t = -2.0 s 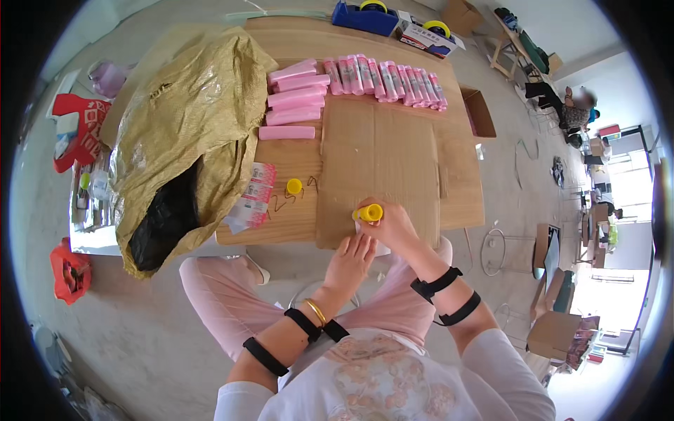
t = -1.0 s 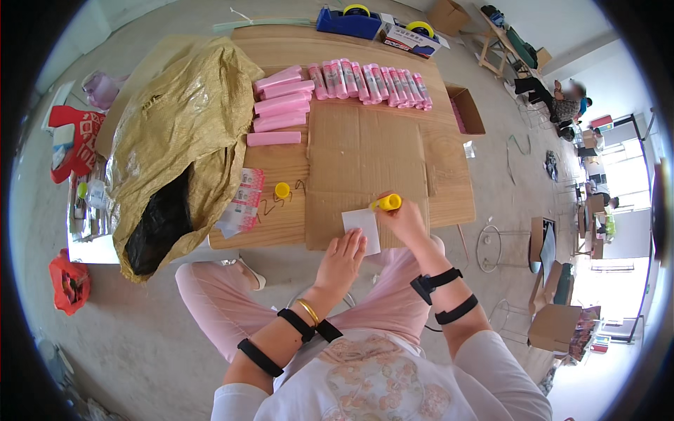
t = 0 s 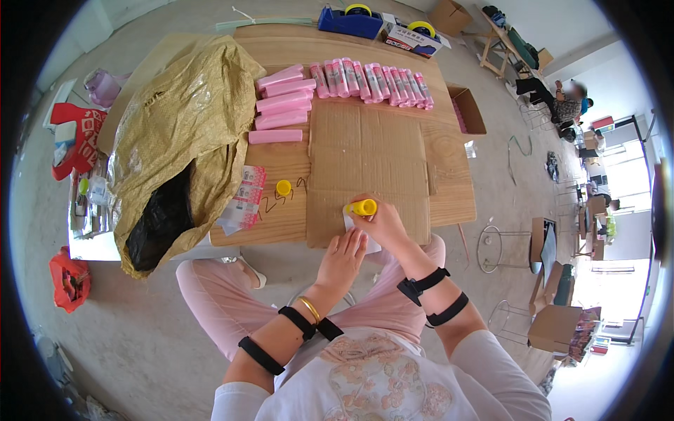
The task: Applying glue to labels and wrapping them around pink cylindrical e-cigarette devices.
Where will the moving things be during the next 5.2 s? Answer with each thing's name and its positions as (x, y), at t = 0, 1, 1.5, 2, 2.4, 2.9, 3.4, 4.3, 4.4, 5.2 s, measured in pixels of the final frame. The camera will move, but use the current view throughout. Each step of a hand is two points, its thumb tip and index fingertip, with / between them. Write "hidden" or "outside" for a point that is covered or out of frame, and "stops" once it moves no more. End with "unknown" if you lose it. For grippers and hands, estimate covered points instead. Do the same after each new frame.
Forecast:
yellow glue stick: (362, 207) (428, 218) (408, 194) (425, 183) (415, 181) (393, 171) stops
pink and white paper label: (358, 228) (334, 182) (352, 222) (330, 182) (326, 177) (342, 218) stops
pink cylinder: (275, 136) (275, 136) (275, 136) (275, 136) (275, 136) (275, 136) (276, 137) (386, 283) (384, 282) (384, 273)
left hand: (355, 266)/(365, 236) (319, 195)/(321, 190) (331, 248)/(343, 235) (302, 195)/(296, 192) (304, 197)/(297, 194) (327, 246)/(330, 238) (272, 149)/(274, 134) (384, 297)/(382, 271) (382, 292)/(380, 267) (378, 268)/(364, 271)
right hand: (355, 214)/(358, 203) (433, 207)/(416, 211) (406, 182)/(398, 189) (424, 183)/(411, 181) (410, 185)/(393, 179) (376, 182)/(384, 173) (383, 186)/(397, 170) (404, 274)/(405, 275) (400, 269)/(401, 272) (404, 253)/(393, 264)

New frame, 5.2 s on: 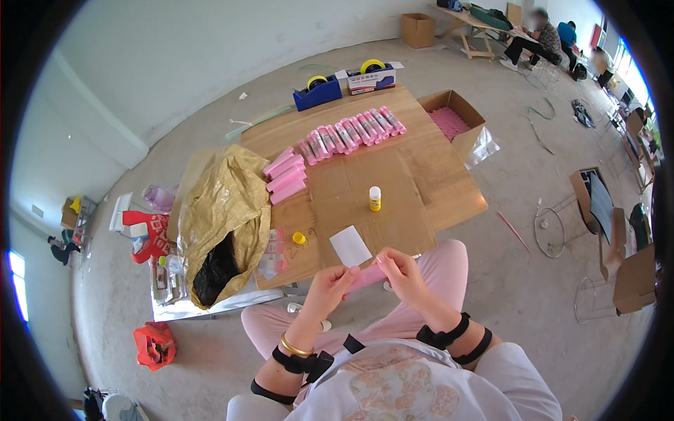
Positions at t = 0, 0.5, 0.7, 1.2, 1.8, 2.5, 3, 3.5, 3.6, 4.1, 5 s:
pink and white paper label: (351, 246) (351, 246) (351, 246) (349, 246) (350, 234) (346, 220) (358, 226) (333, 253) (330, 260) (312, 267) (311, 294)
pink cylinder: (366, 277) (396, 250) (410, 247) (382, 234) (359, 244) (375, 225) (357, 236) (340, 255) (336, 263) (319, 277) (326, 290)
left hand: (359, 273)/(354, 279) (350, 276)/(355, 280) (349, 271)/(355, 275) (341, 271)/(338, 270) (346, 260)/(347, 260) (345, 237)/(338, 233) (358, 264)/(357, 245) (345, 281)/(345, 255) (340, 285)/(339, 259) (326, 284)/(324, 272) (308, 302)/(308, 284)
right hand: (379, 257)/(375, 269) (417, 236)/(411, 248) (431, 234)/(425, 246) (400, 220)/(396, 232) (373, 226)/(370, 237) (392, 218)/(385, 227) (389, 219)/(380, 214) (385, 239)/(376, 231) (380, 248)/(375, 237) (359, 269)/(360, 264) (350, 286)/(348, 269)

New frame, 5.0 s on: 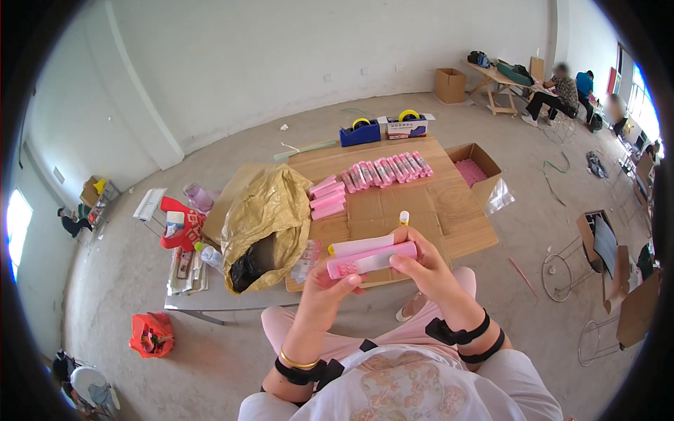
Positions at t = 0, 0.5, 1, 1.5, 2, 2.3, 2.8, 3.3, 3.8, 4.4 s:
pink and white paper label: (364, 255) (361, 263) (365, 268) (364, 277) (363, 287) (364, 292) (364, 297) (364, 293) (353, 291) (355, 292)
pink cylinder: (372, 260) (368, 268) (370, 270) (369, 276) (367, 287) (367, 292) (368, 295) (366, 293) (357, 290) (357, 293)
left hand: (355, 271)/(355, 258) (346, 269)/(346, 264) (348, 270)/(347, 268) (346, 275)/(351, 267) (345, 286)/(352, 280) (342, 289)/(351, 288) (342, 293)/(355, 294) (363, 306)/(367, 291) (348, 295)/(349, 285) (343, 298)/(332, 282)
right hand: (391, 259)/(389, 247) (391, 265)/(387, 255) (388, 261)/(389, 257) (389, 267)/(382, 262) (390, 280)/(379, 281) (392, 288)/(380, 287) (394, 294)/(380, 291) (399, 286)/(384, 286) (384, 291)/(374, 276) (381, 299)/(374, 281)

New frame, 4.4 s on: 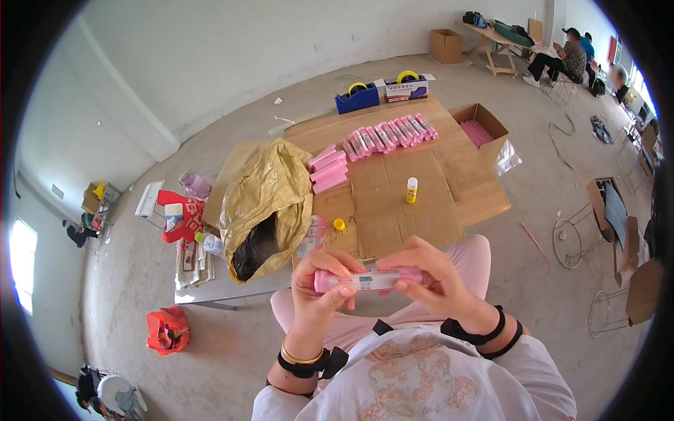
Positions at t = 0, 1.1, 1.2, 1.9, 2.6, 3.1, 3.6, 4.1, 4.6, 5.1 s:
yellow glue stick: (411, 191) (411, 191) (411, 191) (411, 191) (373, 213) (353, 239) (396, 200) (391, 205) (390, 198) (386, 195)
pink and white paper label: (365, 280) (358, 250) (358, 250) (349, 224) (348, 234) (329, 217) (291, 249) (285, 244) (298, 234) (327, 228)
pink cylinder: (369, 280) (360, 251) (360, 251) (349, 227) (348, 235) (330, 221) (293, 251) (286, 247) (299, 236) (327, 230)
left hand: (353, 289)/(339, 270) (334, 236)/(308, 214) (332, 235)/(309, 213) (331, 208)/(369, 210) (328, 211)/(350, 212) (309, 216)/(330, 201) (271, 237)/(295, 225) (264, 231)/(293, 210) (277, 222)/(302, 204) (302, 228)/(323, 211)
right hand: (396, 284)/(386, 265) (375, 276)/(389, 255) (374, 273)/(390, 253) (411, 211)/(424, 192) (359, 230)/(354, 211) (339, 256)/(336, 234) (390, 211)/(389, 196) (389, 214)/(394, 203) (389, 209)/(397, 197) (356, 225)/(345, 213)

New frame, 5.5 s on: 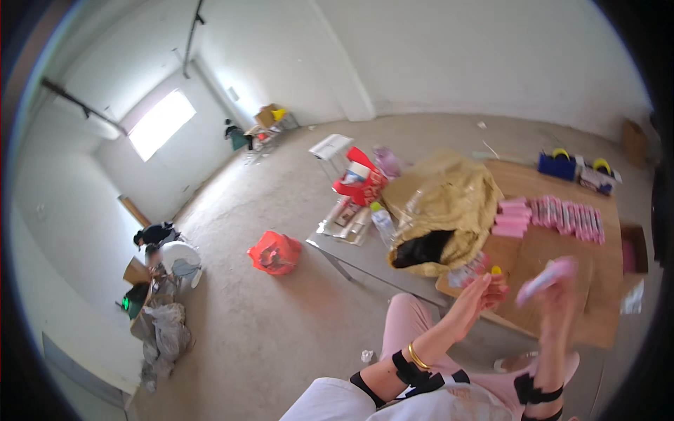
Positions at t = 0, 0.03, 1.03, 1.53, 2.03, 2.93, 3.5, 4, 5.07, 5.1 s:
pink and white paper label: (546, 280) (534, 288) (544, 292) (545, 292) (621, 291) (591, 221) (595, 218) (599, 222) stops
pink cylinder: (546, 280) (534, 289) (543, 294) (544, 294) (621, 291) (591, 221) (595, 219) stops
left hand: (484, 275)/(499, 275) (481, 275)/(494, 274) (510, 302)/(512, 286) (517, 316)/(519, 287) (481, 315)/(486, 301) (467, 309)/(471, 307) (470, 303)/(474, 310) (475, 293)/(474, 300) (468, 283)/(490, 271) (472, 282)/(496, 267)
right hand: (552, 288)/(554, 268) (554, 283)/(554, 263) (536, 300)/(540, 286) (542, 302)/(536, 288) (618, 290)/(618, 285) (572, 217)/(579, 209) (578, 228)/(578, 230) (567, 232)/(567, 250) (485, 271)/(479, 275) (474, 282)/(473, 277)

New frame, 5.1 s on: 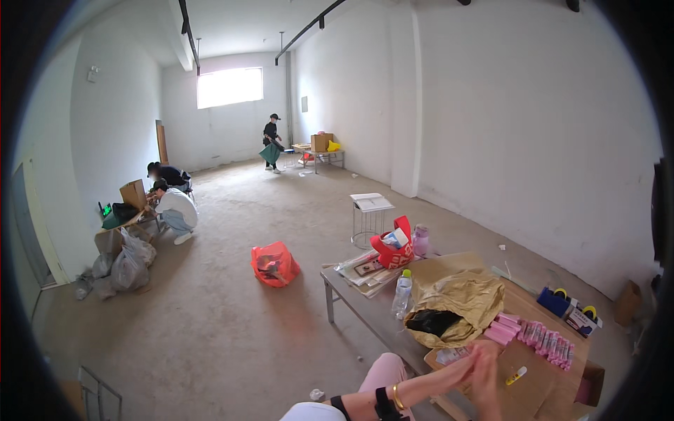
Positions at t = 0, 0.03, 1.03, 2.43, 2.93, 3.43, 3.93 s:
small stack of paper labels: (453, 356) (453, 356) (453, 356) (458, 352) (455, 352) (461, 337) (494, 352)
left hand: (475, 352)/(489, 352) (479, 352)/(495, 349) (461, 345)/(484, 348) (455, 361)/(455, 351) (453, 363)/(452, 353) (456, 341)/(454, 337) (483, 354)/(487, 345)
right hand: (489, 349)/(480, 352) (479, 353)/(476, 352) (453, 366)/(460, 345) (497, 399)/(486, 399) (495, 401)/(485, 400) (498, 399)/(488, 399) (500, 359)/(497, 360)

